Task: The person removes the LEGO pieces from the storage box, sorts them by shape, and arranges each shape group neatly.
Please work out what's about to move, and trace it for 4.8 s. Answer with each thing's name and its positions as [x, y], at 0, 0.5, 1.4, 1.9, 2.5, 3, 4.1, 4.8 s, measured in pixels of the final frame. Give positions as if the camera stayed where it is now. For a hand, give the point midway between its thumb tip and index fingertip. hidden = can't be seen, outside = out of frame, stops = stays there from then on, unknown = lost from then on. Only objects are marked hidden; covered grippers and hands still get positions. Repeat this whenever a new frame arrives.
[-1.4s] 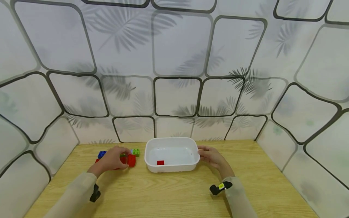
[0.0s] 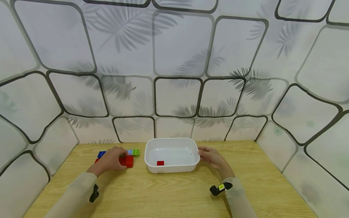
left hand: [128, 163] [128, 163] [128, 163] [129, 162] [136, 154] [153, 153] [164, 159] [166, 159]

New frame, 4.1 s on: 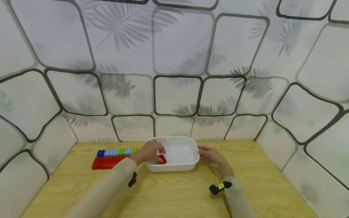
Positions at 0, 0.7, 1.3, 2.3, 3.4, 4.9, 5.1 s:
red square LEGO brick: [162, 159] [163, 157] [164, 156] [161, 150] [134, 149] [136, 161] [136, 161]
left hand: [163, 158] [166, 158] [166, 159] [161, 151] [135, 150] [136, 161] [136, 161]

